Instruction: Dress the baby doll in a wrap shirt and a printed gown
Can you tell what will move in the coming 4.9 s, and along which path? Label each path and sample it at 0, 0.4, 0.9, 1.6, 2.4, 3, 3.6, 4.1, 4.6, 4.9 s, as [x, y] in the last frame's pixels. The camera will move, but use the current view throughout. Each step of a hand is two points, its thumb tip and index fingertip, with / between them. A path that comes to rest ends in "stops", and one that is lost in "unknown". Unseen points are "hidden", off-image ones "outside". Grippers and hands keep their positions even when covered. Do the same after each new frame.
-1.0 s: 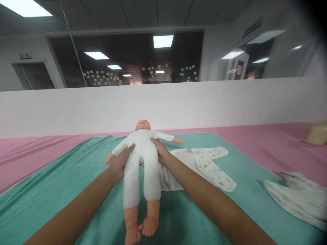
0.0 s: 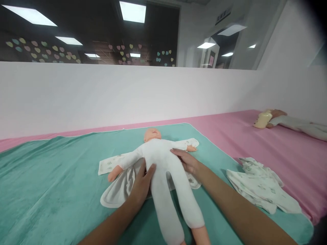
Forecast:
baby doll with white cloth body: [162, 162] [170, 163] [163, 160] [178, 155] [178, 160] [172, 160] [158, 169] [153, 169] [149, 169] [148, 169]
white printed wrap shirt: [141, 171] [140, 177] [145, 178] [149, 175] [151, 175] [149, 174] [136, 180] [134, 177] [137, 174] [137, 173]
left hand: [151, 163]/[146, 157] [154, 170]/[154, 160] [149, 175]/[151, 170] [131, 163]/[127, 153] [130, 162]/[129, 158] [128, 164]/[129, 164] [128, 160]/[130, 160] [124, 158]/[127, 154] [125, 161]/[127, 166] [128, 162]/[128, 167]
right hand: [169, 151]/[166, 152] [177, 148]/[173, 151] [128, 175]/[120, 168] [141, 157]/[138, 152] [184, 143]/[187, 148] [179, 159]/[177, 148] [167, 171]/[164, 154] unknown

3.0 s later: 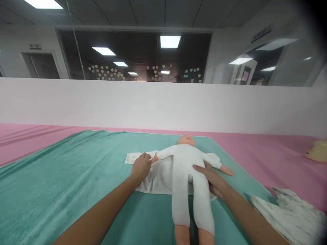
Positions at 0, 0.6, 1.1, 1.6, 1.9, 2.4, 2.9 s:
baby doll with white cloth body: [189, 166] [175, 169] [171, 168] [167, 168] stops
white printed wrap shirt: [167, 173] [156, 173] [157, 167] [158, 167] [158, 166] [165, 160] [159, 163]
left hand: [150, 160]/[151, 160] [151, 155]/[152, 157] [150, 152]/[152, 150] [150, 155]/[149, 161] [152, 156]/[151, 161] [163, 162]/[167, 160] [153, 157]/[155, 152]
right hand: [196, 165]/[196, 157] [183, 171]/[183, 157] unknown

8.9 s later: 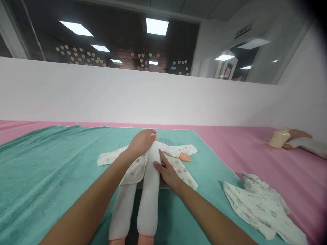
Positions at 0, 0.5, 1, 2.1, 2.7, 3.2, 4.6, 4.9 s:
white printed wrap shirt: [143, 163] [159, 163] [160, 167] [161, 159] [156, 159] [150, 161] [149, 161] [153, 161]
left hand: [155, 136]/[157, 135] [174, 152]/[178, 150] [171, 147]/[175, 145] [160, 144]/[160, 143] [169, 145]/[165, 146] [161, 144]/[157, 146] [149, 137]/[148, 139] [149, 141]/[151, 138]
right hand: [157, 163]/[161, 151] [156, 164]/[153, 155] [172, 157]/[171, 157] [165, 163]/[162, 155] [160, 164]/[163, 168] [159, 166]/[161, 161] [169, 158]/[164, 159] [172, 154]/[171, 157]

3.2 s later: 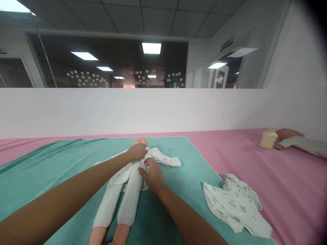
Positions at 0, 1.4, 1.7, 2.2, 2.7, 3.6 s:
white printed wrap shirt: [136, 165] [136, 166] [141, 166] [131, 163] [125, 163] [123, 162]
left hand: [147, 150]/[144, 152] [137, 145]/[137, 147] [137, 149]/[139, 145] [133, 184]/[139, 183] [116, 183]/[121, 174] [106, 170]/[108, 170]
right hand: [141, 169]/[144, 165] [151, 162]/[148, 163] [158, 159]/[158, 162] [152, 160]/[157, 166] [136, 179]/[142, 176] [128, 180]/[127, 175]

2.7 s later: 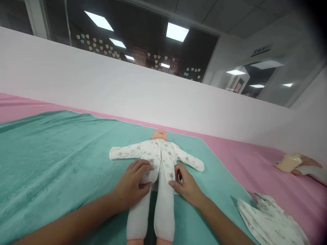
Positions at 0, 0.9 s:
left hand: [148, 181]/[155, 171] [137, 162]/[138, 163]
right hand: [170, 180]/[176, 178] [167, 182]/[165, 175]

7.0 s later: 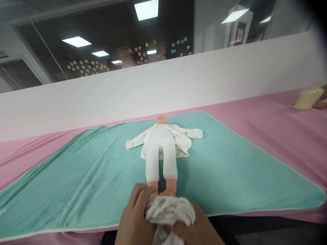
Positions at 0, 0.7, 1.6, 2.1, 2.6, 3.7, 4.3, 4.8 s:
baby doll with white cloth body: [161, 144] [162, 142] [159, 135] stops
white gown with green prints: [170, 218] [173, 203] [177, 182] [177, 179] [170, 167] [167, 171] [164, 171] [163, 171]
left hand: [155, 208]/[160, 194] [172, 194]/[179, 171] [178, 174]/[190, 167] [176, 173]/[184, 160] [155, 144]/[159, 145] [162, 148]/[161, 150] [157, 140]/[159, 145] [155, 146]/[154, 145]

